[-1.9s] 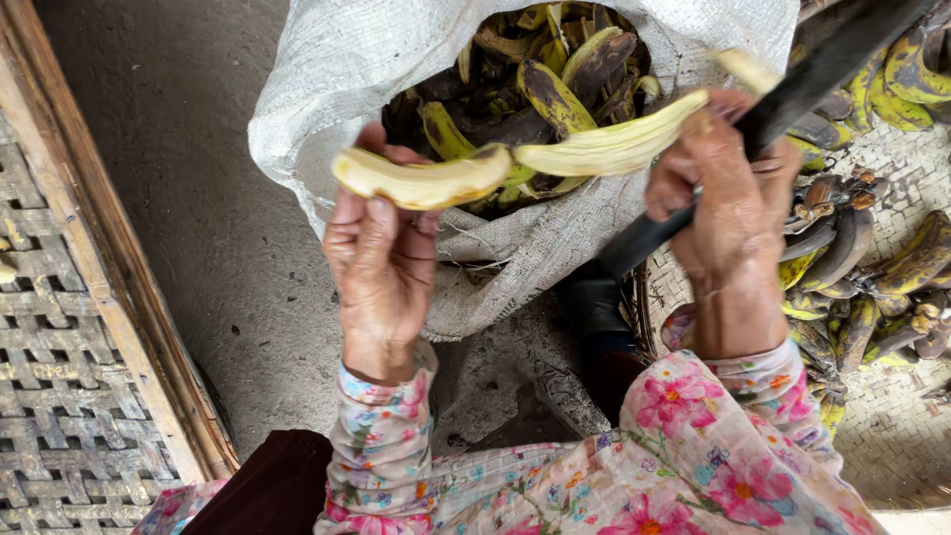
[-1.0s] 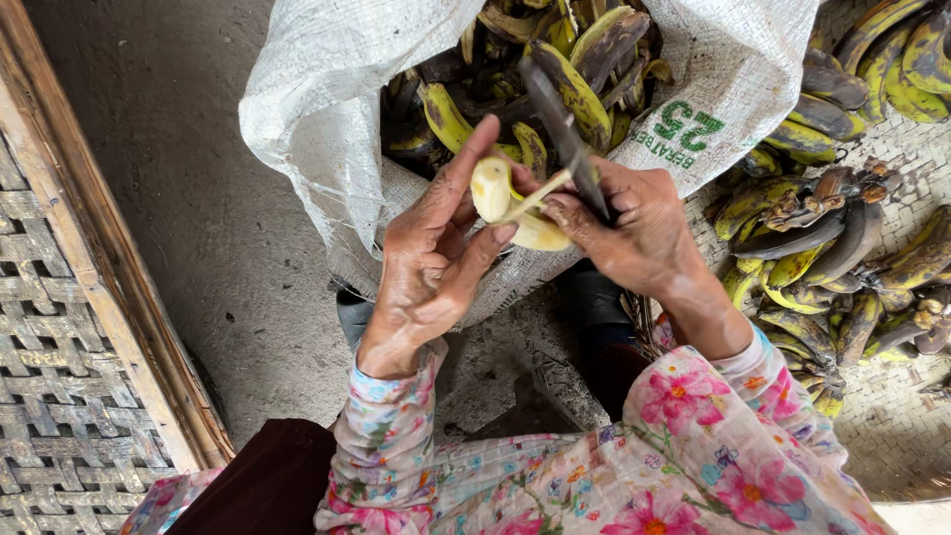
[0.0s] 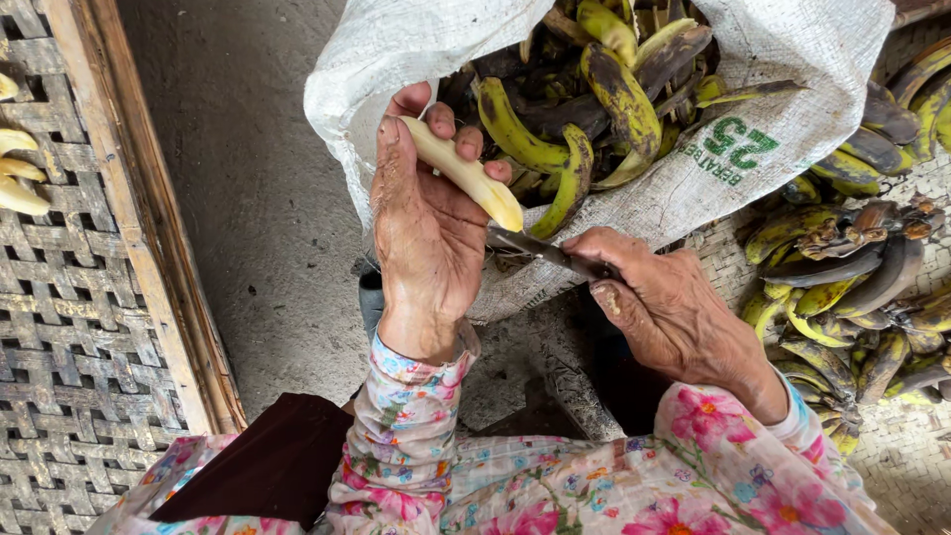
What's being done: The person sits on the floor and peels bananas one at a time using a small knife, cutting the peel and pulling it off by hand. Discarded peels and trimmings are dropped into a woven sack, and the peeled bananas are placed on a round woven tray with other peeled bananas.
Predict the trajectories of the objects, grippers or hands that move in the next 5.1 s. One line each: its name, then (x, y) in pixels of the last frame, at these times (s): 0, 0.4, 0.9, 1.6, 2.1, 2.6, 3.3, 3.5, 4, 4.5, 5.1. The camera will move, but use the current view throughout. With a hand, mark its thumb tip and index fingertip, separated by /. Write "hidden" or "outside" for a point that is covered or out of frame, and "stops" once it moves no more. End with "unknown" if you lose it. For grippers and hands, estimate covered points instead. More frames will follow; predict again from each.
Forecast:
dark-bladed knife: (562, 257) (549, 258) (514, 233) hidden hidden (643, 5) (555, 128) (537, 172) (570, 100) (768, 91) (627, 51)
small banana: (464, 172) (466, 182) (520, 222) (538, 213) (536, 165) outside hidden hidden hidden hidden hidden
small banana: hidden hidden hidden hidden hidden hidden (499, 128) (523, 129) (514, 154) (299, 60) (505, 100)
left hand: (383, 129)/(424, 107) (386, 136)/(433, 117) (443, 155)/(492, 152) (457, 171)/(502, 166) (555, 176)/(508, 93) outside (506, 176)/(485, 53) (509, 186)/(499, 84) (533, 192)/(502, 105) (210, 59)/(281, 22) (488, 81)/(494, 10)
right hand: (597, 289)/(579, 244) (590, 288)/(565, 252) (573, 268)/(557, 240) (575, 245)/(557, 179) (639, 203)/(652, 145) (634, 69)/(664, 23) (578, 182)/(572, 71) (563, 213)/(571, 94) (603, 151)/(576, 128) (808, 134)/(732, 102) (569, 126)/(559, 121)

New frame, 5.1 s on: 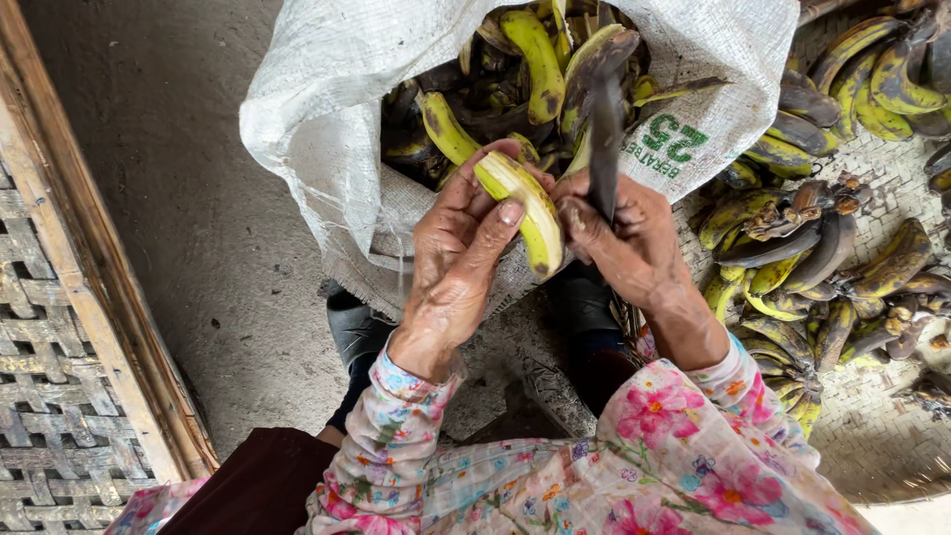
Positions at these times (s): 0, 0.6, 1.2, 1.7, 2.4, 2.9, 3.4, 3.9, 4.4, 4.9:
dark-bladed knife: (603, 156) (611, 208) (563, 235) (519, 259) (487, 228) (502, 212) (517, 197) (498, 147) (564, 120) (521, 197)
small banana: (526, 205) (524, 220) (460, 203) (433, 182) (496, 226) (500, 229) (72, 205) hidden hidden hidden
small banana: (447, 131) (447, 131) (447, 131) (447, 131) (447, 131) (447, 131) (447, 131) (447, 131) (469, 182) (500, 172)
yellow-green banana peel: hidden (542, 195) (585, 74) (548, 76) stops
left hand: (518, 200)/(512, 139) (550, 222)/(518, 153) (458, 173)/(434, 104) (347, 144)/(398, 120) (417, 163)/(469, 161) (433, 171)/(474, 174) (104, 179)/(71, 139) (245, 208)/(247, 188) (484, 196)/(493, 160) (500, 204)/(485, 148)
right hand: (566, 209)/(556, 201) (572, 206)/(579, 196) (654, 121)/(670, 56) (561, 285)/(539, 243) (549, 260)/(540, 221) (544, 244)/(537, 194) (547, 206)/(522, 160) (503, 165)/(504, 126) (542, 160)/(537, 91) (554, 227)/(534, 135)

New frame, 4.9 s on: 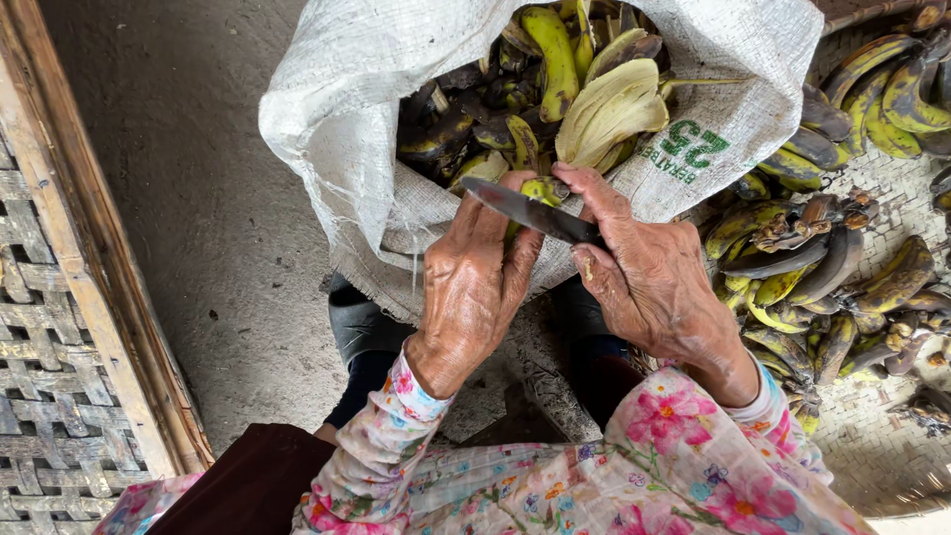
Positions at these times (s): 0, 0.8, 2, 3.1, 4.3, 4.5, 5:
dark-bladed knife: (553, 221) (644, 202) (663, 173) (513, 276) (533, 237) (675, 302) (815, 291)
small banana: (535, 198) (414, 177) (521, 233) (426, 197) (499, 236) (534, 238) hidden
yellow-green banana peel: hidden hidden (553, 207) (495, 84) stops
left hand: (530, 227)/(521, 173) (395, 176)/(412, 157) (534, 231)/(510, 170) (350, 147)/(402, 106) (411, 184)/(478, 195) (510, 209)/(494, 186) (410, 214)/(383, 180)
right hand: (582, 251)/(571, 165) (671, 227)/(645, 195) (586, 194)/(586, 186) (563, 297)/(538, 260) (544, 253)/(542, 216) (523, 260)/(530, 211) (892, 236)/(921, 228)

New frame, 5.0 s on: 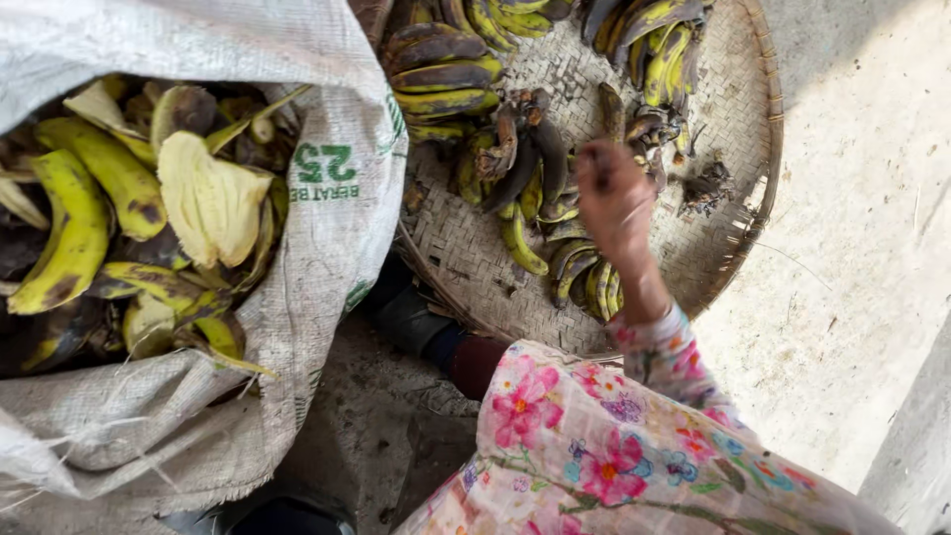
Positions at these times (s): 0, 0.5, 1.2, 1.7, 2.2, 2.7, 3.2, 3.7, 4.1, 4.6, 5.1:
dark-bladed knife: (513, 199) (603, 117) (641, 107) (521, 72) (617, 96) (466, 90) (586, 28) (531, 71) (508, 116) (493, 66) (573, 89)
bunch of blackened bananas: (508, 153) (508, 153) (525, 144) (490, 99) (493, 116) (495, 108) (496, 98) (461, 92) (473, 114) (488, 109) (495, 124)
pair of black bananas: (532, 168) (532, 168) (560, 154) (520, 110) (596, 176) (9, 94) stops
right hand: (541, 109)/(554, 89) (573, 114)/(564, 31) (546, 153)/(546, 135) (470, 80)/outside (584, 133)/(538, 147) (442, 68)/outside (515, 58)/(510, 30) (482, 86)/(481, 13) (482, 152)/(488, 99) (471, 95)/(454, 20) (521, 145)/(528, 106)

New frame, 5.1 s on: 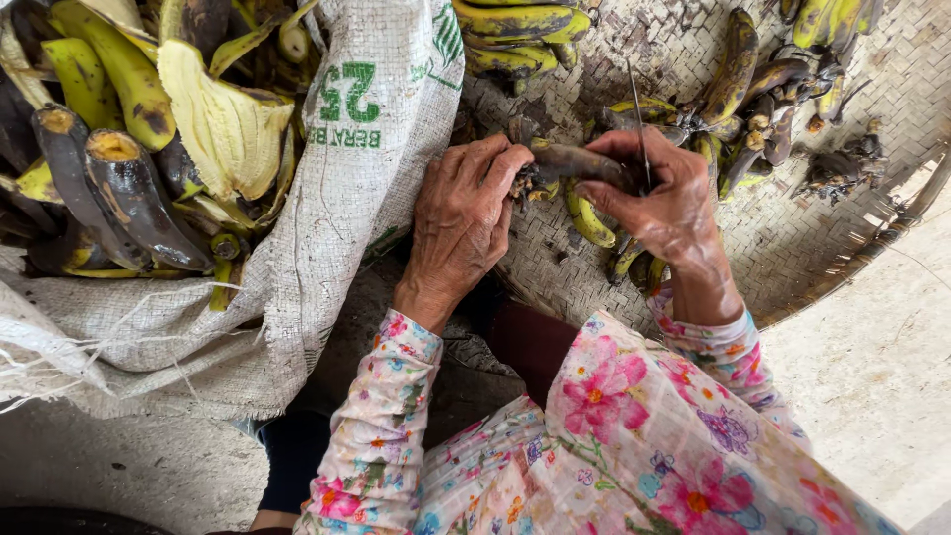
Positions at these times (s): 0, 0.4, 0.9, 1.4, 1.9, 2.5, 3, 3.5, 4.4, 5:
dark-bladed knife: (642, 137) (666, 144) (652, 174) (792, 77) (587, 215) (635, 188) (359, 142) (241, 178) (216, 195) (284, 136)
small banana: (585, 217) (585, 217) (585, 217) (585, 217) (570, 177) (498, 193) (276, 180) (99, 239) (210, 245) outside
bunch of blackened bananas: (547, 168) (525, 131) (552, 139) (733, 24) outside stops
left hand: (506, 195)/(532, 140) (537, 139)/(513, 70) (522, 110)/(489, 72) (659, 19)/outside (597, 215)/(580, 115) (527, 206)/(474, 140) (281, 224)/(261, 156) (158, 236)/(69, 220) (289, 281)/(190, 218) outside
right hand: (573, 188)/(589, 146) (566, 154)/(593, 107) (578, 186)/(601, 140) outside (584, 199)/(585, 156) (547, 210)/(537, 160) (383, 220)/(341, 106) (271, 241)/(258, 131) (269, 230)/(268, 172) (327, 174)/(331, 150)

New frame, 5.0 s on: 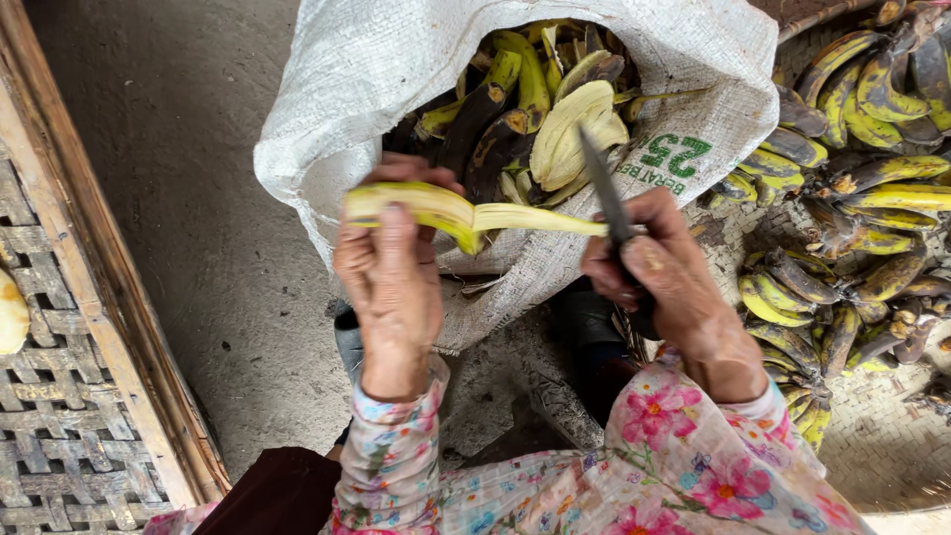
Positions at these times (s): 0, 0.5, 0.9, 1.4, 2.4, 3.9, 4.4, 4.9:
dark-bladed knife: (612, 208) (538, 188) (572, 197) (543, 215) (483, 250) hidden (875, 153) outside
small banana: (416, 205) (478, 207) (494, 237) (412, 199) (404, 211) hidden hidden hidden
yellow-green banana peel: hidden hidden (515, 207) (519, 139) (488, 117) stops
bunch of blackened bananas: (874, 204) (874, 204) (874, 204) (874, 204) (874, 204) (874, 204) (909, 181) (889, 269)
left hand: (400, 216)/(408, 190) (459, 203)/(455, 168) (524, 240)/(497, 172) (368, 170)/(377, 112) (328, 176)/(373, 158) unknown
right hand: (648, 245)/(622, 226) (524, 248)/(523, 205) (547, 223)/(553, 206) (572, 202)/(564, 155) (536, 279)/(525, 243) (864, 132)/(853, 113) (811, 160)/(907, 44) (887, 258)/(932, 201)

